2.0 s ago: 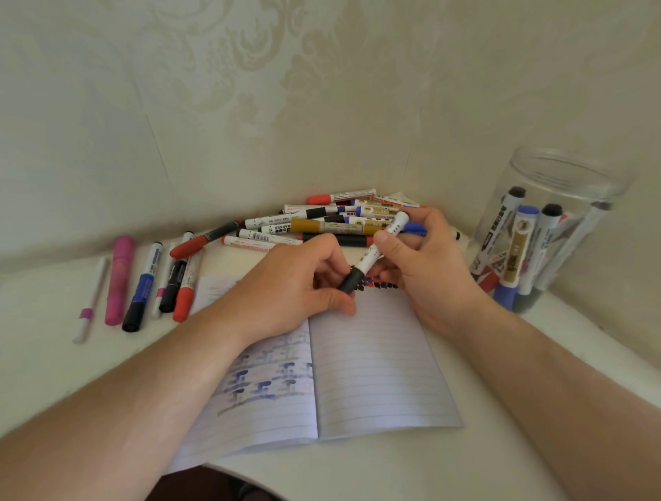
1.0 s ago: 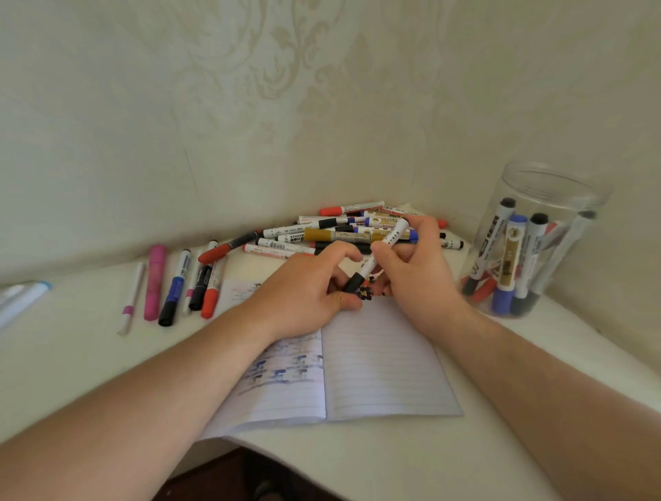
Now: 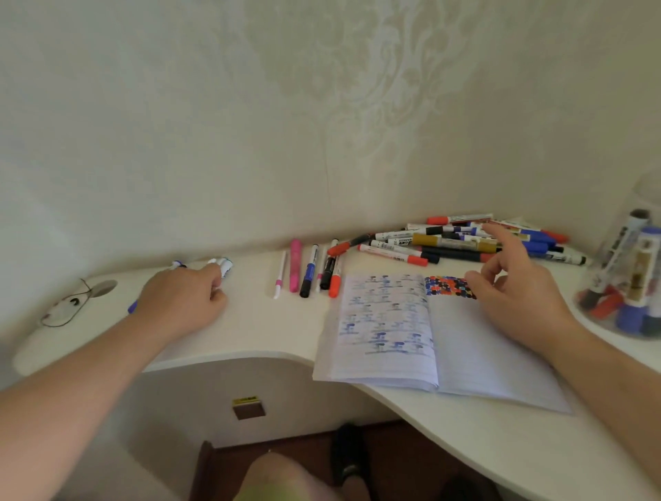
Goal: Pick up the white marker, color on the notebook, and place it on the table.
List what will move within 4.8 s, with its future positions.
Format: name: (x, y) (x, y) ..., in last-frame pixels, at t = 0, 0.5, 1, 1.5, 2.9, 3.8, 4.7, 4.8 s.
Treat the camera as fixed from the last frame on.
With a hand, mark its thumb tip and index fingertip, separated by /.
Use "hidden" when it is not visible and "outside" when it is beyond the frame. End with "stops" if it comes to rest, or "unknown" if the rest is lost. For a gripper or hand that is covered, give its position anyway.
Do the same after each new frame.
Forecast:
white marker with black cap: (217, 269) (230, 271) (243, 273) stops
thin white marker with pink band: (281, 274) (286, 260) (492, 264) (529, 268) (518, 276) (516, 255) (497, 264) (494, 263)
left hand: (212, 287)/(210, 285) (281, 264)/(266, 268) (467, 270)/(467, 274) (475, 309)/(467, 289) (475, 308)/(467, 290) (441, 271)/(447, 259) (447, 272)/(452, 269) (447, 272)/(453, 270)
right hand: (469, 273)/(483, 224) (472, 271)/(483, 224) (486, 241)/(461, 230) (489, 270)/(495, 276) (486, 283)/(502, 286) (488, 250)/(497, 256) (499, 260)/(490, 257) (493, 258)/(499, 258)

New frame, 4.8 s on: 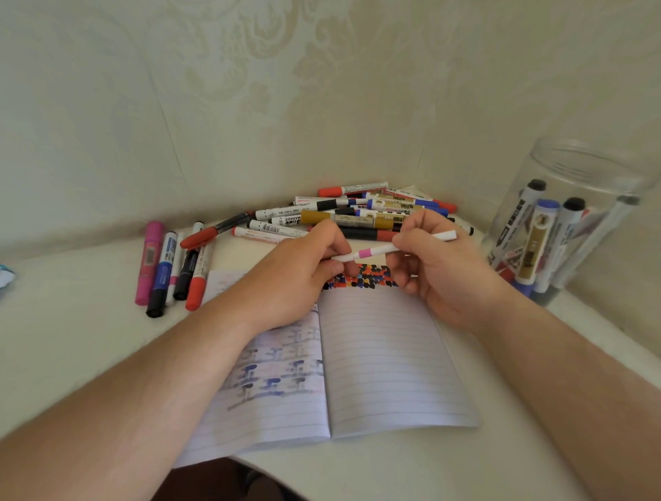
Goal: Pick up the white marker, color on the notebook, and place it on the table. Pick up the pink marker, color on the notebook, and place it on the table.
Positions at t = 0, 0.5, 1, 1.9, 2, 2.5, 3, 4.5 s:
thin white marker with pink band: (393, 247) (387, 253) (379, 238) outside hidden hidden hidden outside
thick pink marker: (149, 262) (149, 262) (149, 262) (149, 262) (149, 262) (146, 263) (203, 207) (439, 247)
left hand: (341, 261)/(347, 258) (364, 308)/(356, 284) (359, 256)/(358, 253) (1, 308)/(12, 287) (84, 287)/(84, 272) (149, 273)/(143, 234) (204, 219)/(213, 227) (380, 313)/(368, 281)
right hand: (392, 239)/(398, 241) (387, 229)/(412, 213) (380, 225)/(405, 206) (378, 264)/(386, 201) (378, 264)/(386, 201) (382, 261)/(390, 201) (380, 255)/(390, 187) (378, 255)/(393, 262)

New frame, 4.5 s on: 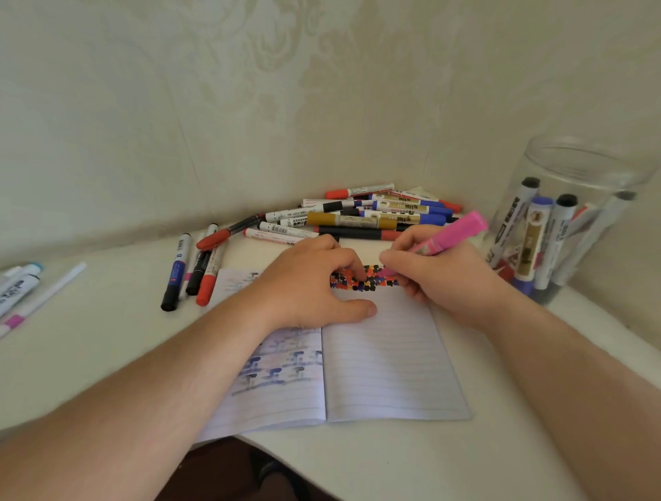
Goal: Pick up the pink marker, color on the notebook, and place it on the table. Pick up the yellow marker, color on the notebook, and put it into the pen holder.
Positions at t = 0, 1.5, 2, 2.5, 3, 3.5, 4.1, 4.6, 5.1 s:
thick pink marker: (436, 245) (424, 245) (432, 234) (391, 249) (377, 253) (382, 248) (88, 224) (18, 301) (52, 286)
left hand: (379, 308)/(369, 278) (377, 307)/(369, 280) (342, 267)/(344, 226) (347, 273)/(346, 226) (355, 311)/(361, 270) (350, 293)/(360, 256) (114, 243)/(113, 244) (34, 312)/(50, 289) (320, 220)/(328, 202)
right hand: (377, 253)/(392, 260) (385, 265)/(409, 268) (388, 237)/(406, 233) (386, 241)/(369, 245) (386, 228)/(409, 216) (385, 228)/(416, 219) (392, 237)/(411, 197) (397, 240)/(406, 203) (395, 237)/(406, 199)

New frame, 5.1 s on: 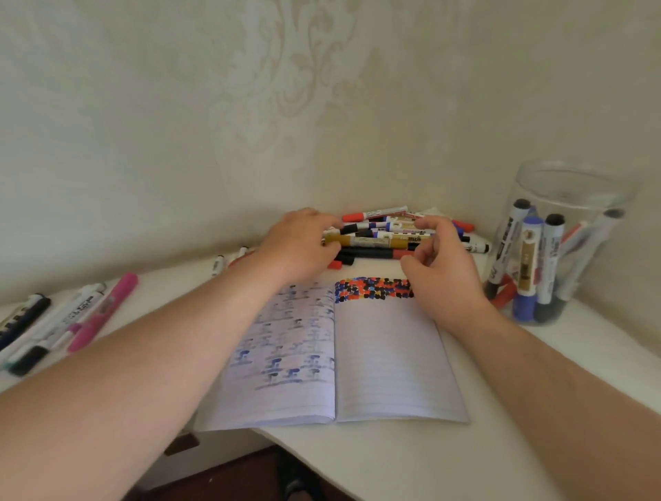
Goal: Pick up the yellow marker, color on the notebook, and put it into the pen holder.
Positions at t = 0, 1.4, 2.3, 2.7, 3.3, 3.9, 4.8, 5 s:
yellow marker: (366, 241) (454, 252) (439, 263) (440, 264) (441, 263) (462, 244) (414, 263) (413, 273)
left hand: (337, 241)/(345, 224) (388, 319)/(383, 287) (390, 321)/(389, 284) (389, 320)/(391, 275) (389, 321)/(389, 269) (352, 277)/(358, 257) (362, 299)/(371, 268) (367, 314)/(371, 283)
right hand: (404, 255)/(413, 220) (405, 261)/(415, 261) (396, 281)/(414, 281) (397, 281)/(413, 283) (397, 280)/(417, 283) (410, 247)/(425, 244) (418, 235)/(416, 260) (411, 244)/(414, 267)

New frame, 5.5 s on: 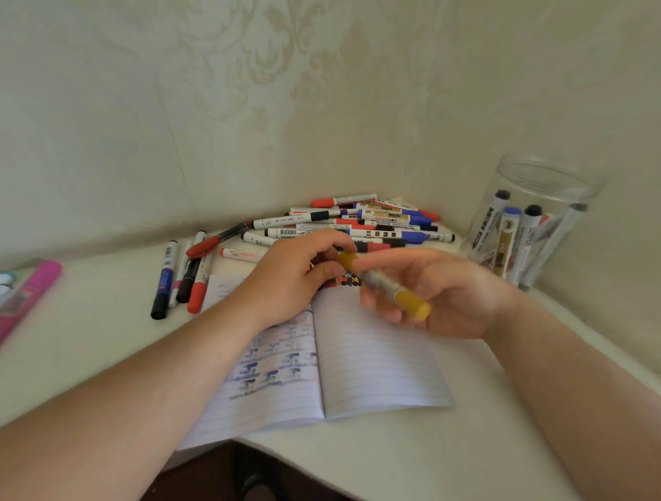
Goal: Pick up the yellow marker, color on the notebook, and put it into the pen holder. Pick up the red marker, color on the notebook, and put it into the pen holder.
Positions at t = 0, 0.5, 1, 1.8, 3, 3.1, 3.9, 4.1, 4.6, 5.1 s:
yellow marker: (383, 284) outside (537, 220) stops
white marker with red cap: (246, 255) (246, 255) (246, 255) (295, 249) (402, 249) (404, 246) (408, 253) (435, 240) (418, 259) (414, 262)
left hand: (341, 266)/(355, 248) (350, 273)/(348, 283) (342, 267)/(347, 275) (286, 247)/(316, 237) (374, 262)/(350, 276) (371, 261)/(359, 268) (393, 290)/(361, 254) (381, 308)/(359, 250) (377, 314)/(367, 253) (376, 314)/(368, 254)
right hand: (414, 294)/(355, 270) (651, 58)/outside (587, 168)/(612, 228) (378, 246)/(364, 237) (379, 242)/(379, 242) (377, 239)/(379, 241) (375, 248)/(393, 255) (400, 232)/(407, 242) (388, 265)/(400, 270) (385, 270)/(397, 273)

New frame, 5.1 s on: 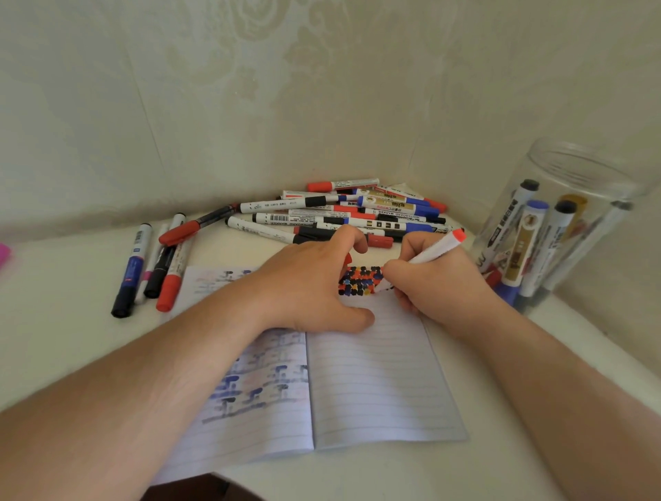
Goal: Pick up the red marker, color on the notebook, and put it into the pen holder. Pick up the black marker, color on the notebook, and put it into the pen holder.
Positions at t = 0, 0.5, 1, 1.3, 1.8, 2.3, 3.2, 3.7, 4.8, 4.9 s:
white marker with red cap: (419, 260) (420, 261) (420, 260) (443, 243) (414, 244) (385, 250) outside (546, 266) stops
white marker with black cap and end: (271, 231) (271, 231) (271, 231) (271, 231) (271, 231) (271, 231) (271, 231) (271, 231) (419, 241) (426, 244)
left hand: (375, 319)/(368, 249) (375, 318)/(367, 249) (376, 319)/(369, 250) (342, 258)/(348, 243) (348, 266)/(354, 256) (378, 317)/(359, 278) (377, 293)/(359, 276) (328, 252)/(338, 245) (370, 277)/(371, 259) (374, 254)/(375, 241)
right hand: (387, 268)/(400, 272) (391, 267)/(403, 272) (391, 266)/(404, 270) (400, 243)/(424, 249) (384, 237)/(406, 247) (373, 247)/(401, 195) outside (607, 163)/(582, 197) (399, 215)/(415, 235) (393, 224)/(411, 242)

